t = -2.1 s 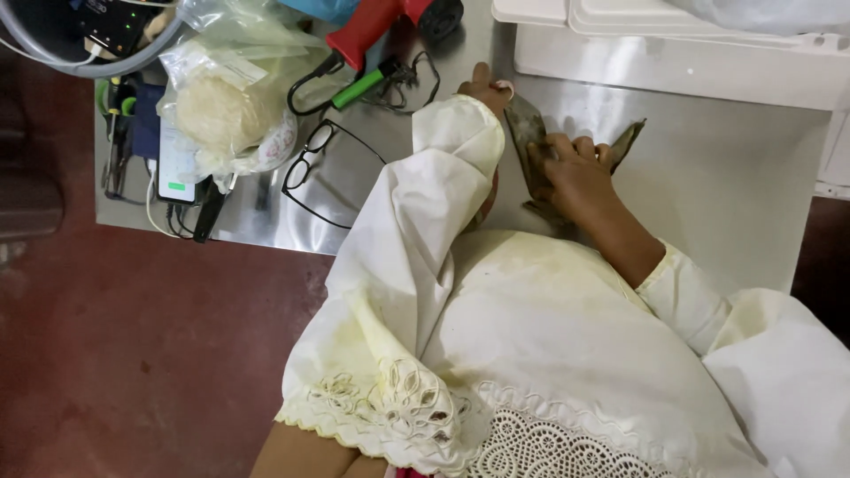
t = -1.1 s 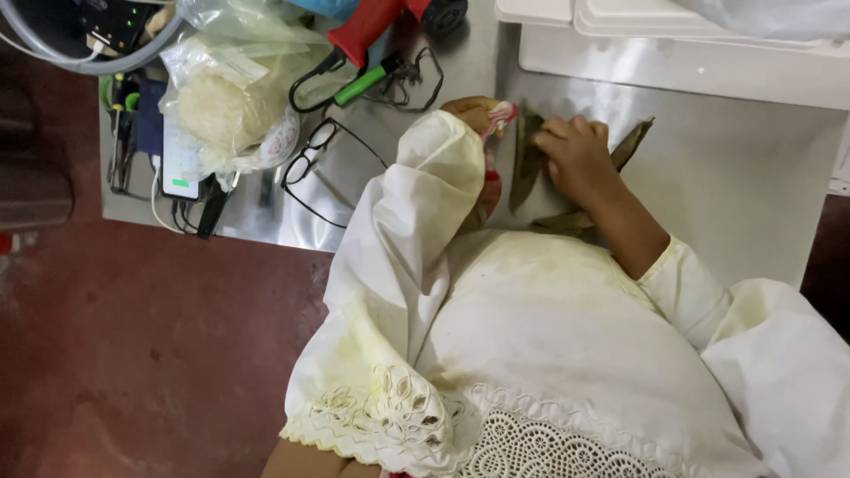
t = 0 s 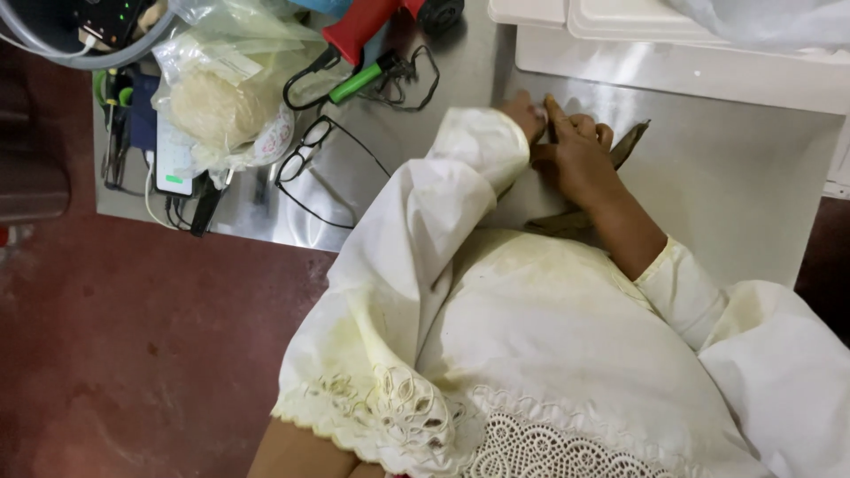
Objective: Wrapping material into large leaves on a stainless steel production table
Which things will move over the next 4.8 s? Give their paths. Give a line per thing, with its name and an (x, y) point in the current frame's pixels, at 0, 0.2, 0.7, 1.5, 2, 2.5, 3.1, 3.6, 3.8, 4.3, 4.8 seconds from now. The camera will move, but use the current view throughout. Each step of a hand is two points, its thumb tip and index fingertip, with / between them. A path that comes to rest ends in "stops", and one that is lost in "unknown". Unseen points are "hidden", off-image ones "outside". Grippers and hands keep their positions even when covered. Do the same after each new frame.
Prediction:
red and white patterned cloth: (504, 158) (494, 179) (488, 166) (507, 180) (511, 177) (499, 170) (513, 177) (509, 182) (508, 193) (503, 193) (517, 154)
broad olive-green leaf: (539, 138) (521, 164) (540, 160) (536, 147) (528, 122) (535, 122) (533, 117) (537, 124) (530, 123) (532, 130) (540, 146)
left hand: (543, 113)/(530, 114) (524, 85)/(516, 90) (490, 131)/(500, 122) (533, 116)/(531, 123) (531, 114)/(525, 115) (512, 117)/(499, 120) (524, 136)/(510, 134) (525, 141)/(504, 134) (519, 151)/(509, 141) (521, 163)/(517, 159) (528, 108)/(532, 89)
right hand: (534, 157)/(537, 121) (539, 177)/(526, 163) (534, 146)/(541, 132) (527, 154)/(531, 147) (538, 154)/(530, 147) (549, 161)/(536, 150) (537, 160)/(543, 154) (538, 169)/(543, 154) (534, 183)/(529, 149) (536, 163)/(536, 151) (540, 161)/(541, 145)

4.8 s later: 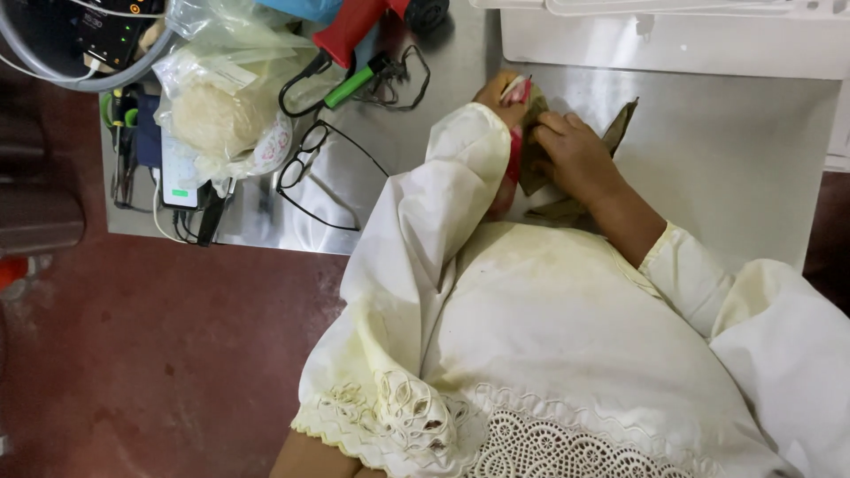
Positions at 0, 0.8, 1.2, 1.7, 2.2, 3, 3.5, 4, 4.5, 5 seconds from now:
red and white patterned cloth: (513, 153) (503, 201) (506, 208) (506, 204) (503, 204) (503, 202) (499, 197) (505, 186) (493, 207) (514, 131)
broad olive-green leaf: (534, 143) (531, 155) (532, 154) (534, 150) (535, 146) (534, 149) (532, 147) (536, 152) (530, 144) (519, 115)
left hand: (520, 106)/(523, 87) (527, 140)/(525, 138) (534, 127)/(518, 130) (532, 112)/(511, 116) (533, 121)/(514, 130) (529, 117)/(507, 113) (518, 101)/(502, 101) (539, 86)/(517, 80) (514, 164)/(500, 153) (528, 128)/(507, 129)
right hand: (534, 158)/(535, 143) (540, 170)/(529, 110) (545, 162)/(529, 94) (535, 167)/(534, 86) (539, 172)/(541, 83) (538, 171)/(540, 96) (540, 176)/(540, 130) (540, 174)/(530, 136) (529, 163)/(534, 130) (533, 162)/(540, 125)

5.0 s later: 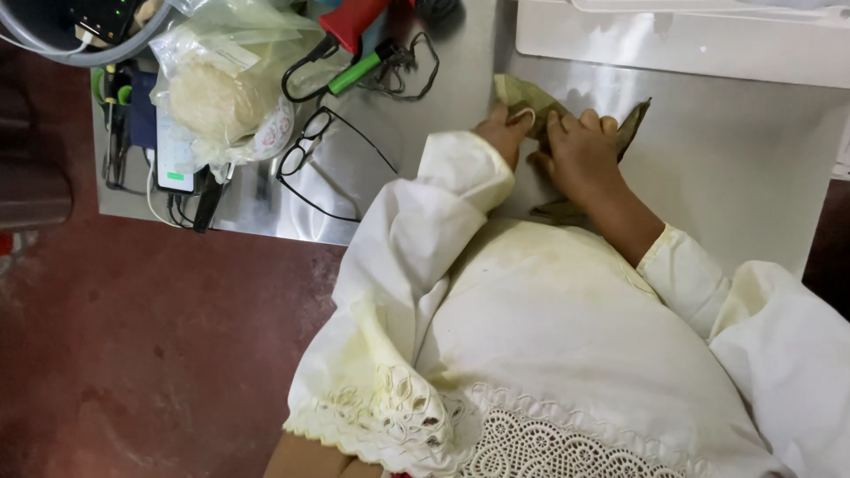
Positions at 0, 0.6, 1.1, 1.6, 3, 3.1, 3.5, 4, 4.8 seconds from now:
red and white patterned cloth: (523, 119) (501, 189) (506, 187) (511, 183) hidden hidden (549, 103) (547, 102) (519, 116)
broad olive-green leaf: (529, 104) (540, 119) (544, 129) (549, 143) (548, 134) (545, 137) (553, 146) (551, 147) (543, 144)
left hand: (537, 117)/(515, 118) (521, 97)/(517, 99) (533, 96)/(526, 95) (504, 103)/(503, 109) (522, 168)/(516, 166) (527, 177)/(528, 173) (557, 103)/(540, 109) (555, 103)/(538, 112) (540, 133)/(536, 122)
right hand: (540, 153)/(550, 115) (557, 181)/(541, 153) (567, 186)/(547, 169) (570, 193)/(566, 187) (549, 164)/(567, 99) (548, 165)/(565, 99) (556, 164)/(565, 96) (558, 159)/(563, 95) (551, 170)/(564, 97)

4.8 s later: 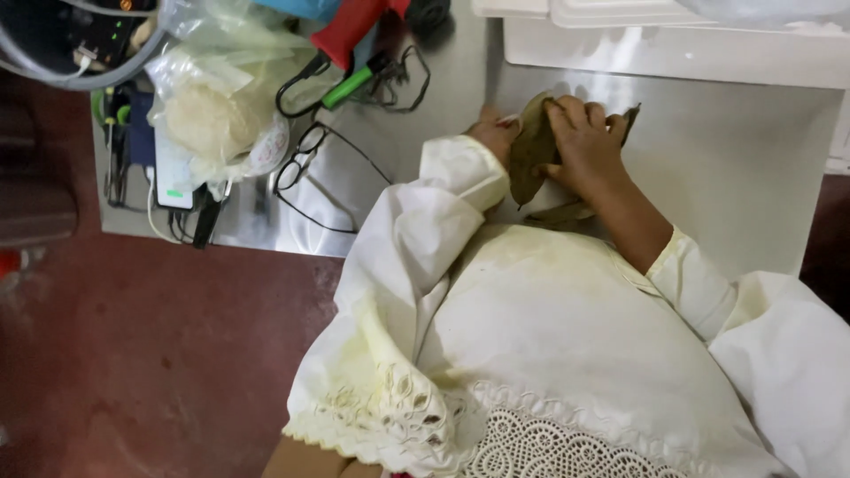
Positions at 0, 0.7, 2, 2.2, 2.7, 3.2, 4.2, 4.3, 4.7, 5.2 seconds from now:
red and white patterned cloth: (507, 122) (498, 189) hidden hidden (491, 190) (493, 209) (467, 211) stops
broad olive-green leaf: (531, 149) (530, 156) (528, 136) (528, 143) (543, 123) (542, 123) (544, 152) (543, 151) (539, 149) (515, 117)
left hand: (528, 139)/(524, 128) (533, 94)/(517, 99) (518, 177)/(525, 164) (522, 190)/(509, 191) (510, 144)/(507, 141) (530, 125)/(511, 138) (489, 135)/(486, 161) (505, 143)/(494, 156) (523, 172)/(498, 180) (468, 141)/(476, 118)
right hand: (540, 174)/(550, 103) (549, 161)/(537, 129) (537, 169)/(537, 110) (537, 169)/(538, 109) (535, 168)/(543, 114) (538, 170)/(544, 115) (546, 151)/(546, 166) (539, 168)/(543, 176) (531, 167)/(532, 178) (523, 166)/(520, 151)

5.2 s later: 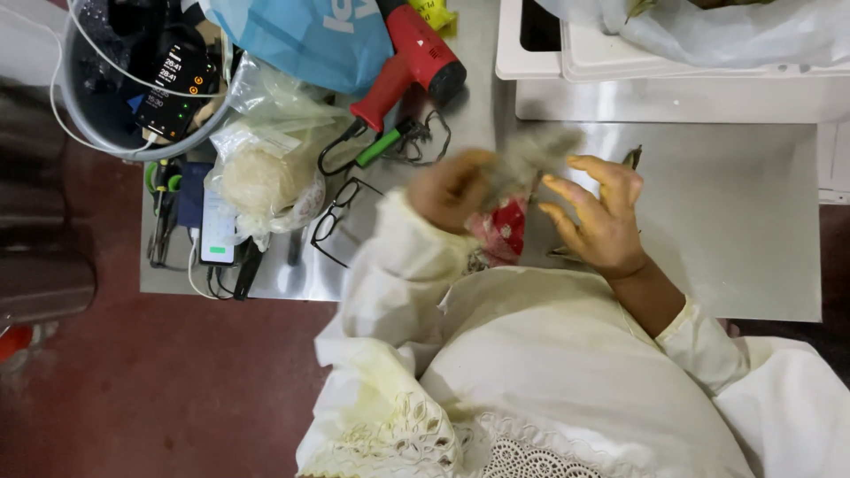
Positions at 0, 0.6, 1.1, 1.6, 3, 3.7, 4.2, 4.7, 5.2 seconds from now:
red and white patterned cloth: (497, 232) (497, 232) (497, 232) hidden (537, 247) (547, 242) (547, 242) (547, 242) (537, 216)
broad olive-green leaf: (534, 155) (541, 32) hidden hidden hidden hidden hidden hidden hidden
narrow folded olive-green leaf: (630, 162) (630, 162) (630, 162) hidden (602, 188) (569, 190) (567, 185) (560, 192) (555, 192)
left hand: (492, 180)/(499, 158) (464, 37)/(476, 31) (396, 56)/(421, 55) (672, 273)/(769, 226) (531, 182)/(536, 176) (563, 175)/(551, 155) (538, 171)/(537, 163) (524, 164)/(519, 146) (505, 174)/(498, 171)
right hand: (545, 197)/(543, 183) outside outside (555, 249)/(549, 250) (606, 192)/(609, 174) (567, 201)/(577, 178) (584, 174)/(581, 170) (556, 212)/(564, 169) (554, 213)/(550, 167)

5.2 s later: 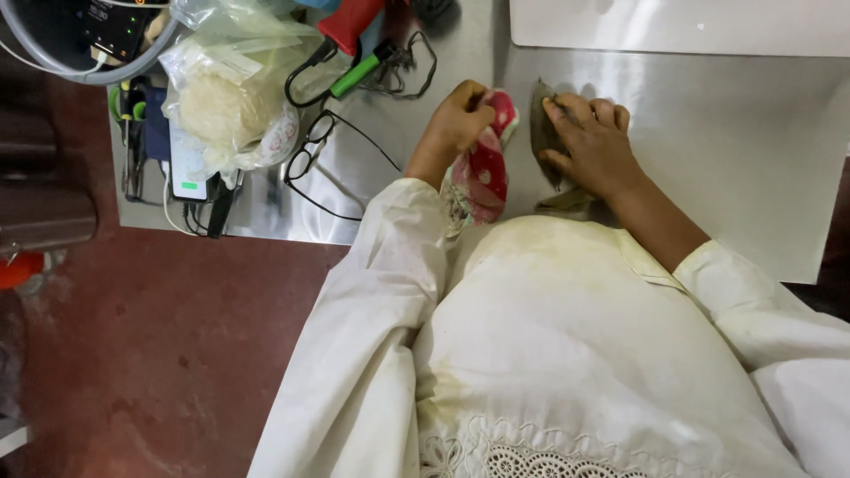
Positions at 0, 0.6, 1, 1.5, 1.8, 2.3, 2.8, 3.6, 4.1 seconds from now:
red and white patterned cloth: (482, 162) (473, 150) (469, 149) (473, 146) (467, 152) (472, 150) (464, 145) (473, 142) (462, 146)
narrow folded olive-green leaf: (545, 133) (538, 134) (545, 134) (544, 136) (542, 138) (547, 133) (543, 127) (537, 117) (557, 126)
left hand: (492, 111)/(484, 107) (464, 79)/(466, 75) (530, 151)/(539, 119) (524, 139)/(532, 113) (528, 150)/(532, 120) (534, 149)/(543, 129) (509, 128)/(527, 108) (491, 118)/(507, 88) (512, 166)/(520, 154)
right hand: (544, 157)/(544, 103) (535, 162)/(543, 97) (535, 165)/(547, 96) (534, 167)/(547, 96) (537, 168)/(547, 95) (542, 167)/(543, 100) (551, 163)/(554, 138) (561, 144)/(549, 133) (578, 117)/(578, 112)

